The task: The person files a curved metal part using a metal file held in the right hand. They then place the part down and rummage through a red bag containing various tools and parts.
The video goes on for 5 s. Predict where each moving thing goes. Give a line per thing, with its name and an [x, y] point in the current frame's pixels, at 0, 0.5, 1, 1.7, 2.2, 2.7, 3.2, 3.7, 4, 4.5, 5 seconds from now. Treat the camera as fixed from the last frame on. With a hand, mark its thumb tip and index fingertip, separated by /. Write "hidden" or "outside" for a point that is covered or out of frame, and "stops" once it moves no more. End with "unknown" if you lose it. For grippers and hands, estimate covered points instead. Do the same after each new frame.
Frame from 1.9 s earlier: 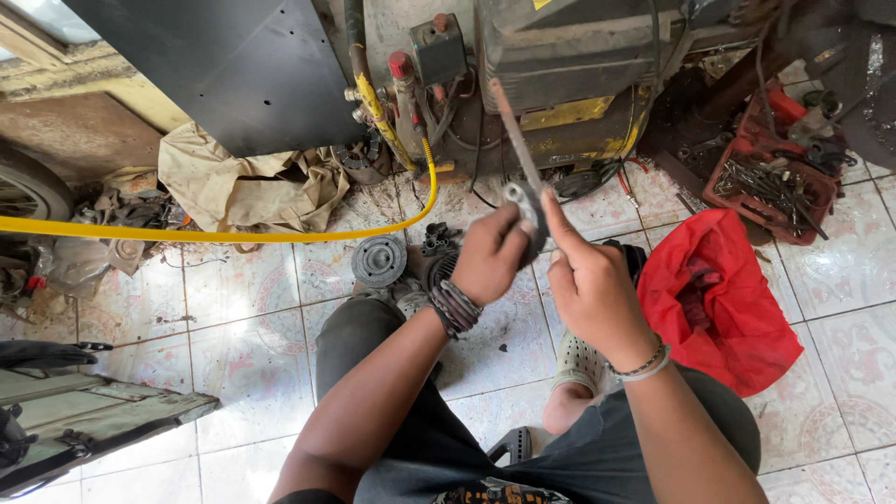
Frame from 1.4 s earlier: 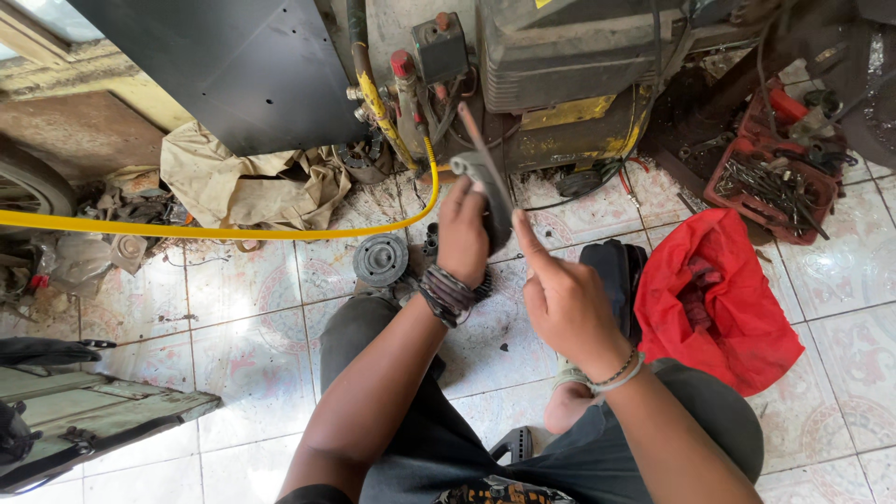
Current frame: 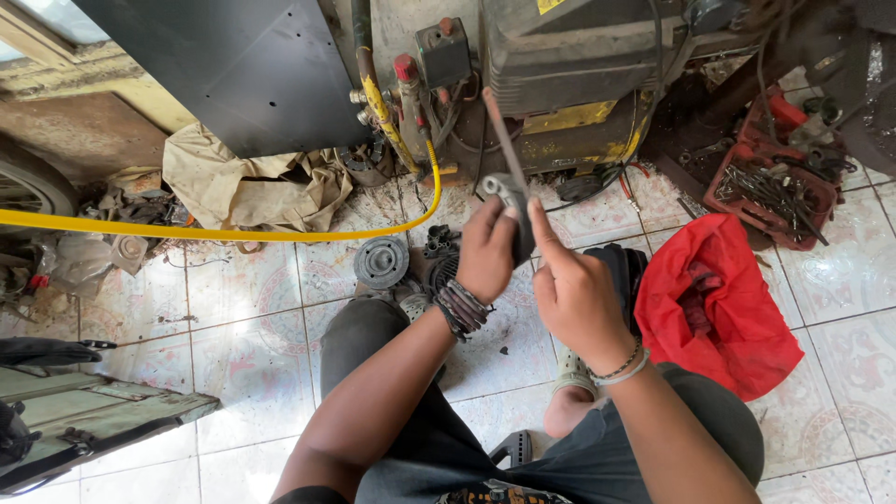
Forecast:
curved gray brake shoe: [515, 213] [508, 206] [484, 188] [528, 215] [471, 182] [450, 183] [481, 191] [496, 194] [527, 211] [522, 207] [509, 209]
hacksaw blade with orange tip: [529, 196] [526, 199] [516, 219] [543, 190] [513, 229] [498, 231] [510, 217] [520, 212] [538, 190] [538, 193] [523, 201]
left hand: [513, 210]/[519, 220] [501, 201]/[519, 204] [477, 186]/[490, 176] [523, 214]/[524, 229] [449, 182]/[464, 179] [436, 172]/[449, 155] [463, 188]/[473, 197] [482, 184]/[495, 203] [513, 208]/[520, 228] [517, 206]/[525, 210] [497, 203]/[513, 201]
right hand: [555, 266]/[532, 202] [547, 268]/[526, 205] [542, 284]/[517, 225] [561, 260]/[544, 197] [545, 287]/[516, 233] [531, 289]/[502, 235] [537, 280]/[511, 221] [549, 276]/[523, 216] [558, 259]/[540, 197] [563, 260]/[544, 199] [548, 268]/[522, 206]

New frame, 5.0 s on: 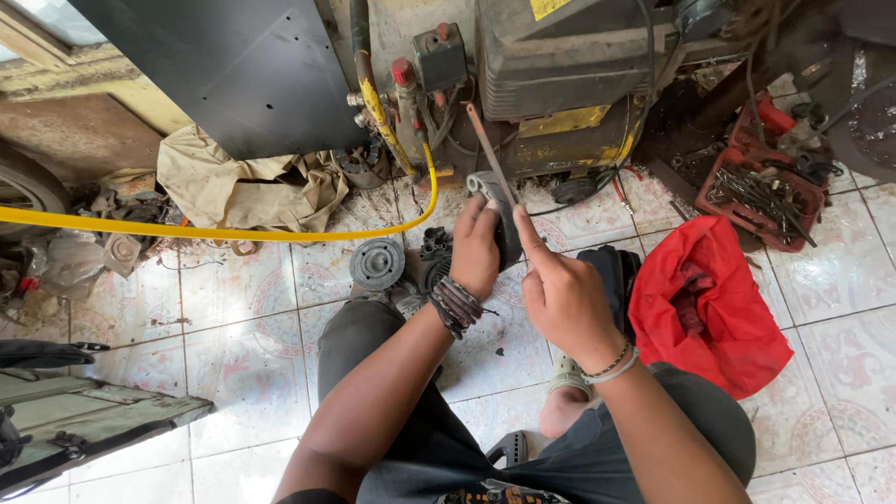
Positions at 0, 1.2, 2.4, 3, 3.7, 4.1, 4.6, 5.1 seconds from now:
curved gray brake shoe: [503, 213] [438, 193] [450, 191] [485, 201] [508, 196] [474, 182] [455, 176] [456, 179]
hacksaw blade with orange tip: [515, 204] [474, 241] [479, 231] [503, 208] [528, 205] [510, 227] [497, 229] [503, 233]
left hand: [491, 206]/[506, 205] [418, 177]/[440, 173] [423, 195]/[438, 181] [473, 197]/[480, 181] [500, 199]/[516, 189] [450, 186]/[467, 172] [457, 187]/[474, 169] [433, 170]/[446, 145]
right hand: [541, 271]/[515, 210] [509, 295]/[473, 248] [500, 271]/[481, 235] [530, 269]/[508, 213] [553, 274]/[536, 214] [539, 287]/[512, 232] [527, 288]/[501, 235] [535, 294]/[505, 238]

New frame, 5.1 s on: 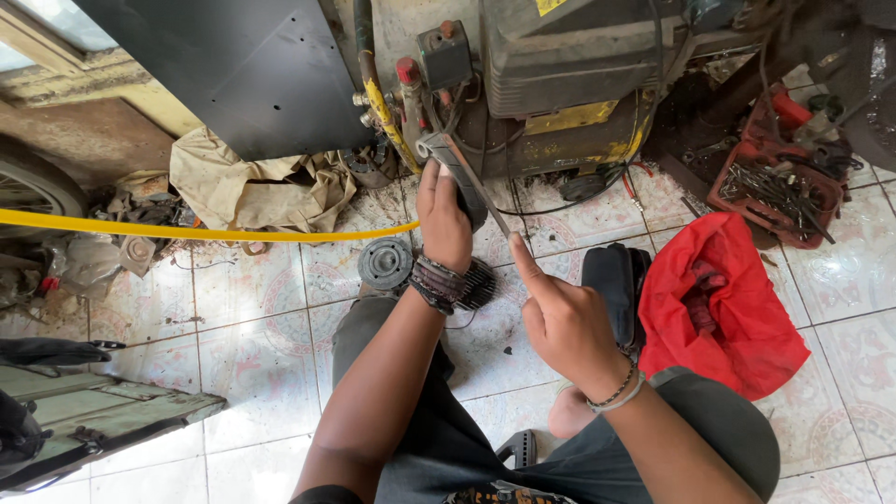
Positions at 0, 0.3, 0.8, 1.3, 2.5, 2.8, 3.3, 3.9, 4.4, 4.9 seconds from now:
curved gray brake shoe: [462, 178] [457, 189] [521, 208] [532, 218] [540, 257] stops
hacksaw blade with orange tip: [508, 232] [493, 239] [534, 200] [653, 192] [653, 187] [647, 189] [633, 187] [601, 202] [596, 203] [592, 205]
left hand: [439, 170]/[453, 144] [435, 177]/[454, 159] [515, 208]/[535, 206] [512, 212]/[534, 212] [531, 259]/[565, 248] [522, 251]/[553, 235] [519, 253]/[546, 233] [527, 243]/[553, 231] [529, 239]/[555, 233] [525, 246]/[550, 226]
right hand: [541, 294]/[511, 238] [529, 298]/[496, 247] [556, 272]/[537, 207] [649, 237]/[662, 169] [631, 242]/[671, 175] [627, 246]/[663, 179] [618, 250]/[647, 187] [605, 259]/[621, 197] [601, 258]/[617, 196] [599, 262]/[613, 200]

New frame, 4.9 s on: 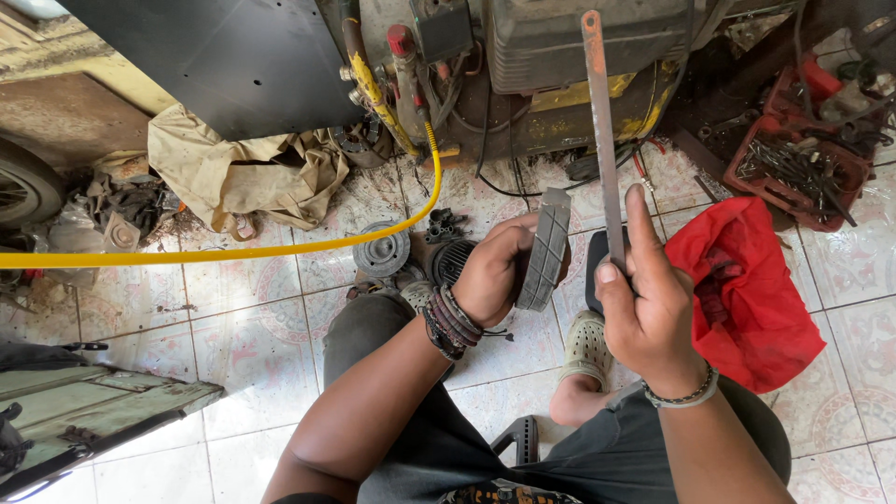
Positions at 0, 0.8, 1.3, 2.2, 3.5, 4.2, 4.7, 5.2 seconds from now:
curved gray brake shoe: [545, 251] [540, 232] [520, 213] [521, 227] [481, 199] [430, 184] [510, 222] [517, 254]
hacksaw blade with orange tip: [610, 203] [599, 207] [544, 233] [537, 210] [607, 192] [491, 233] [515, 219] [597, 203]
left hand: [531, 242]/[559, 220] [528, 222]/[551, 201] [509, 200]/[527, 185] [504, 203]/[523, 204] [463, 171]/[477, 167] [416, 147]/[429, 146] [488, 195]/[516, 187] [502, 204]/[525, 209]
right hand: [616, 267]/[636, 198] [606, 276]/[623, 207] [581, 301]/[555, 239] [571, 279]/[537, 214] [619, 260]/[626, 191] [527, 277]/[496, 238] [556, 261]/[522, 228] [602, 242]/[594, 187]

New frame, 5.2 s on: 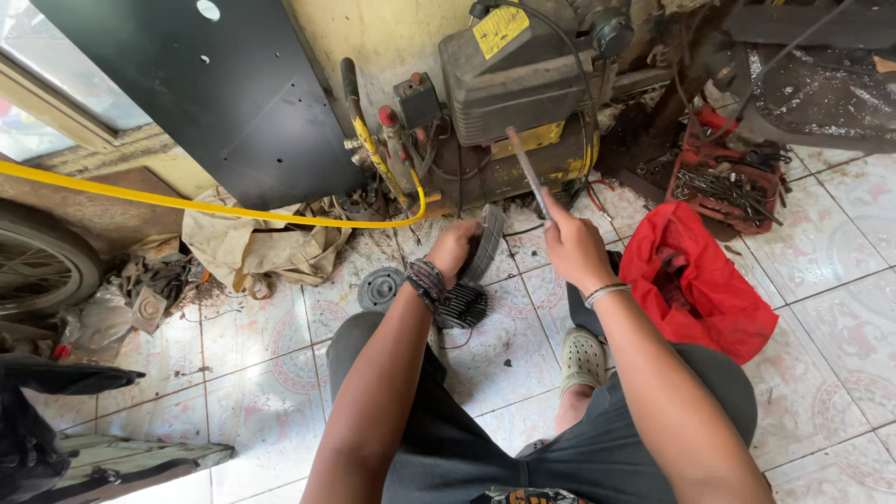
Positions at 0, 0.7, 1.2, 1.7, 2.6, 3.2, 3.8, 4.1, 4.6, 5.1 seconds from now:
curved gray brake shoe: [486, 244] [492, 247] [468, 270] [446, 295] [488, 292] [496, 297] [523, 293] stops
hacksaw blade with orange tip: [542, 202] [502, 243] [547, 244] [539, 246] [570, 220] [536, 268] [545, 289] [555, 302] [523, 306] [517, 308]
small dark carburetor-like part: [423, 260] [423, 260] [423, 260] [423, 260] [423, 260] [423, 260] [423, 260] [437, 257] [438, 263] [479, 237]
left hand: [475, 223]/[494, 226] [484, 234]/[489, 244] [480, 257]/[474, 258] [466, 286]/[456, 298] [494, 297]/[484, 290] [494, 296]/[485, 292] [461, 274]/[459, 272] [433, 290]/[423, 266] [428, 293]/[429, 275] [471, 273]/[456, 255]
right hand: [551, 230]/[538, 192] [534, 286]/[514, 246] [567, 283]/[557, 242] [547, 276]/[540, 237] [565, 241]/[571, 210] [542, 282]/[536, 264] [551, 301]/[546, 289] [563, 310]/[553, 303] [528, 320]/[526, 308] [538, 318]/[539, 310]

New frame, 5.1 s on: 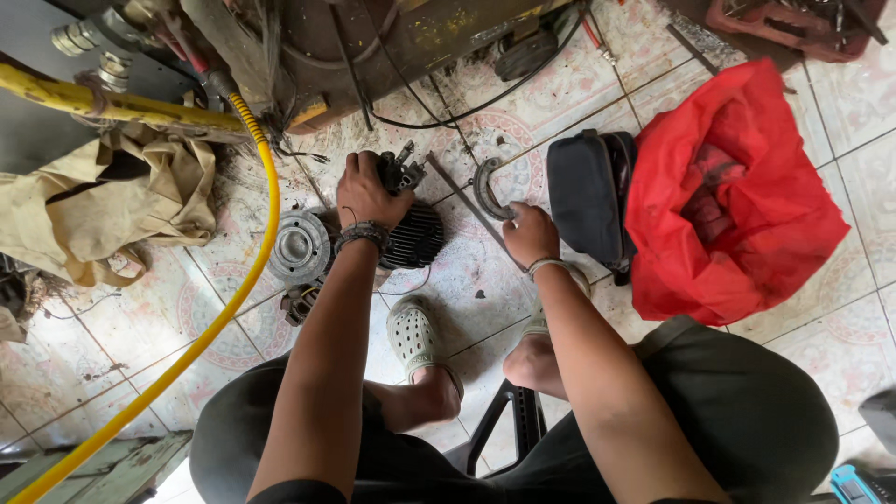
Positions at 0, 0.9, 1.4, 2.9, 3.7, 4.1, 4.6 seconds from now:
small dark carburetor-like part: [398, 172] [573, 240] [563, 244] [546, 248] [543, 247] [550, 248] [544, 253]
red fabric bag: [729, 199] [729, 199] [729, 199] [729, 199] [729, 199] [783, 206] [783, 212]
left hand: [405, 190]/[377, 166] [580, 257]/[553, 227] [567, 261]/[546, 229] [541, 270]/[540, 232] [544, 264]/[532, 231] [566, 251]/[546, 195] [564, 257]/[542, 197]
right hand: [507, 223]/[508, 207] [586, 230]/[569, 216] [598, 233]/[610, 221] [592, 244]/[590, 250] [607, 225]/[611, 218] [600, 223]/[615, 203] [630, 243]/[631, 223]

